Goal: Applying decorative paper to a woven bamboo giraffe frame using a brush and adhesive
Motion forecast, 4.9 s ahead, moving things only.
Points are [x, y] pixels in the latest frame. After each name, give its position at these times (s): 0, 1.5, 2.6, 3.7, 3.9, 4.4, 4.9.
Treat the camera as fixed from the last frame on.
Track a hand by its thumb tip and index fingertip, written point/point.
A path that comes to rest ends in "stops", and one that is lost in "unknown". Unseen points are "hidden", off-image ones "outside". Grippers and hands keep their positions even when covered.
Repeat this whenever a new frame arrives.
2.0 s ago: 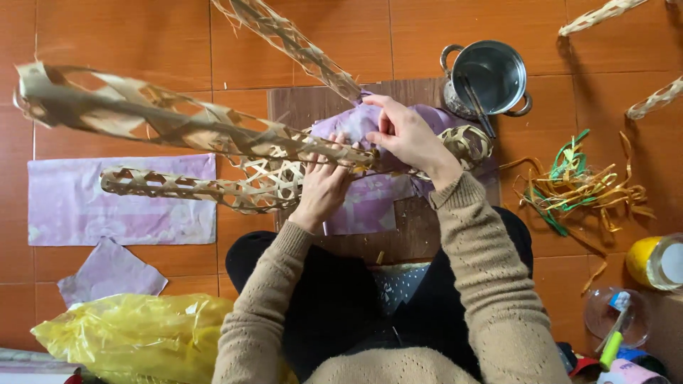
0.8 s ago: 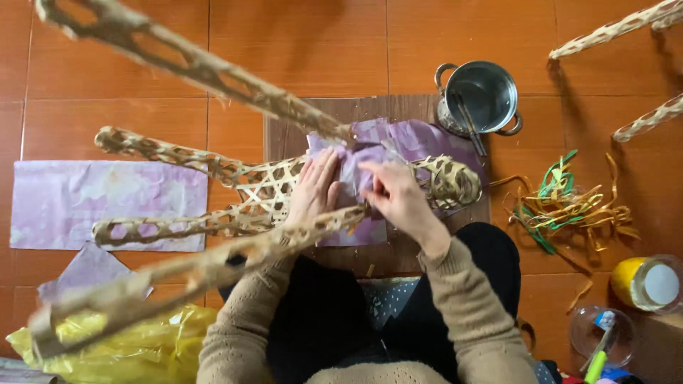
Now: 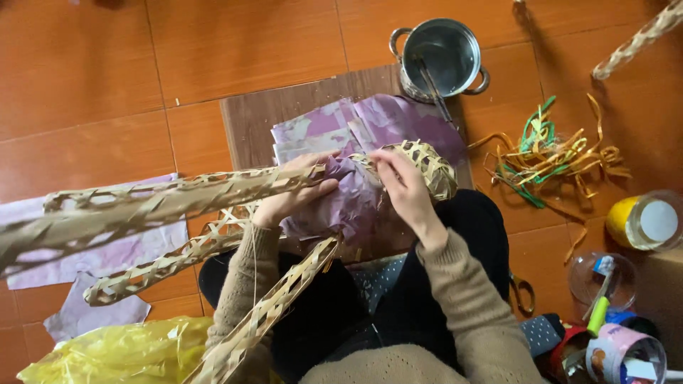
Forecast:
woven bamboo giraffe frame: [293, 197] [304, 200] [276, 165] [274, 180] [274, 179] [258, 185] [260, 184]
crumpled purple paper piece: [341, 197] [334, 207] [239, 134] [257, 131] [252, 136] [253, 161] [259, 166]
left hand: [347, 174]/[342, 152] [345, 187]/[345, 170] [215, 143]/[232, 113] [134, 211]/[184, 165] [130, 222]/[170, 172] [127, 293]/[155, 211] [138, 298]/[175, 215]
right hand: [373, 169]/[362, 160] [348, 211]/[340, 167] [326, 284]/[321, 238] [303, 284]/[302, 212] [300, 253]/[302, 233] [302, 252]/[302, 244] [309, 261]/[301, 251]

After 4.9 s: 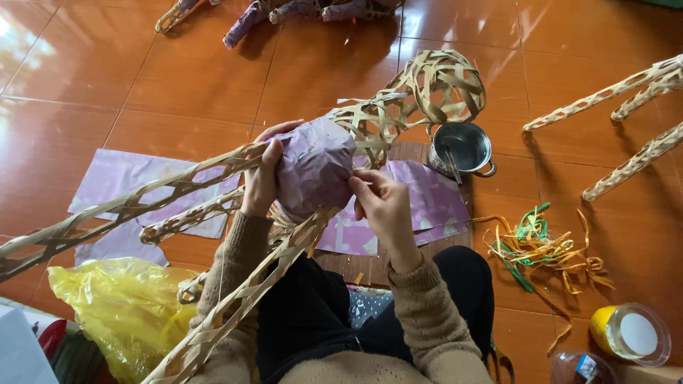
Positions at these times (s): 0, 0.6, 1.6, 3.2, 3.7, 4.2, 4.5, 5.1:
woven bamboo giraffe frame: [312, 176] [298, 140] [296, 135] [281, 102] stops
chopstick glue brush: [452, 165] [452, 165] [452, 165] [452, 165] [449, 165] [454, 168] [449, 171] [422, 172]
purple floral paper sheet: [429, 197] [429, 197] [429, 197] [429, 197] [429, 197] [429, 197] [429, 197] [362, 185]
crumpled purple paper piece: [315, 165] [294, 124] [260, 124] [247, 91] stops
left hand: [277, 140]/[299, 122] [239, 86]/[243, 82] [259, 163]/[271, 173] unknown
right hand: [353, 180]/[348, 179] [394, 189]/[375, 166] [317, 200]/[312, 193] [413, 185]/[419, 175] [458, 183]/[459, 180] [461, 177]/[463, 175] [457, 195]/[450, 192] [431, 206]/[425, 198]

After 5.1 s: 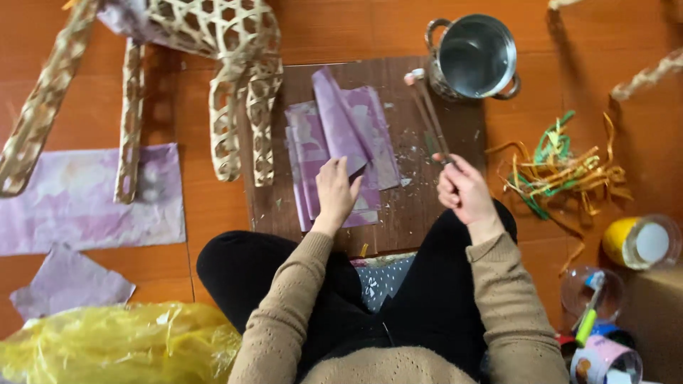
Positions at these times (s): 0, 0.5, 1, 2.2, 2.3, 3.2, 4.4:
chopstick glue brush: [431, 119] [407, 146] [395, 155] [342, 218] [353, 224] [399, 118] [323, 137]
purple floral paper sheet: [341, 128] [337, 125] [342, 147] [335, 142] [335, 144] [336, 148] [339, 142]
left hand: [360, 177]/[345, 158] [367, 132]/[355, 132] [322, 168]/[296, 149] [308, 172]/[316, 176] [306, 173]/[315, 174] [315, 171]/[319, 174] [320, 178]/[318, 176]
right hand: [446, 165]/[437, 154] [423, 185]/[414, 174] [413, 197]/[408, 177] [366, 258]/[358, 234] [376, 256]/[369, 236] [414, 159]/[415, 134] [354, 178]/[340, 153]

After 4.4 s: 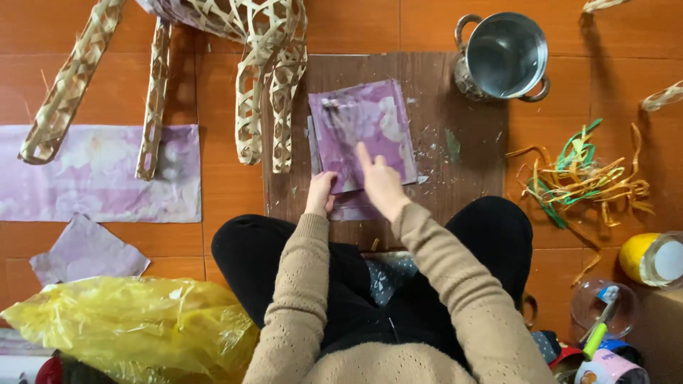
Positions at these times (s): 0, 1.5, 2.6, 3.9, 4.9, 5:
woven bamboo giraffe frame: [219, 16] [219, 16] [219, 16] [255, 82] stops
chopstick glue brush: [347, 130] [399, 132] [507, 98] stops
purple floral paper sheet: [361, 137] [363, 142] [394, 241] [338, 175] [332, 163] [334, 164]
crumpled purple paper piece: [171, 9] [171, 9] [171, 9] [219, 85] [222, 88] [224, 88]
left hand: [339, 171]/[337, 170] [335, 172]/[336, 172] [250, 121]/[227, 120] [292, 147]/[300, 141] [314, 117]/[312, 129] [318, 118]/[318, 129]
right hand: [376, 175]/[364, 148] [410, 176]/[407, 154] [440, 260]/[426, 258] [328, 97]/[339, 102] [341, 88]/[355, 99] [347, 90]/[357, 94]

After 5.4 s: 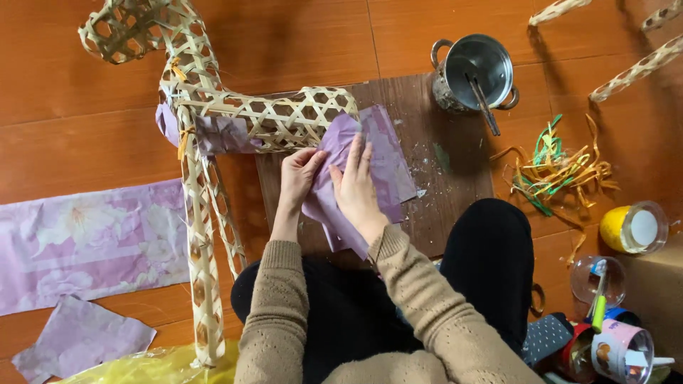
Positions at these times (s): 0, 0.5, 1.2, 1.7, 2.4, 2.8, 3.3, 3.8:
woven bamboo giraffe frame: [259, 122] [257, 114] [261, 117] [258, 115] [260, 116] [260, 116] [219, 92] [227, 82]
chopstick glue brush: [482, 105] [482, 105] [482, 105] [482, 105] [482, 105] [482, 105] [484, 99] [463, 105]
purple floral paper sheet: [341, 187] [337, 186] [342, 165] [349, 175] [346, 173] [345, 171] [284, 159] [281, 131]
crumpled purple paper piece: [213, 132] [209, 119] [213, 125] [214, 124] [215, 125] [215, 124] [171, 95] [180, 83]
left hand: [326, 149]/[327, 151] [307, 152]/[298, 141] [359, 167]/[331, 151] [356, 163]/[353, 165] [352, 163]/[350, 164] [337, 160]/[349, 164] [291, 160]/[272, 135] [302, 180]/[306, 179]
right hand: [331, 166]/[357, 134] [327, 154]/[359, 137] [339, 198]/[348, 180] [361, 187]/[365, 175] [360, 172]/[359, 169] [351, 176]/[350, 166] [444, 123]/[452, 106] [483, 124]/[481, 118]

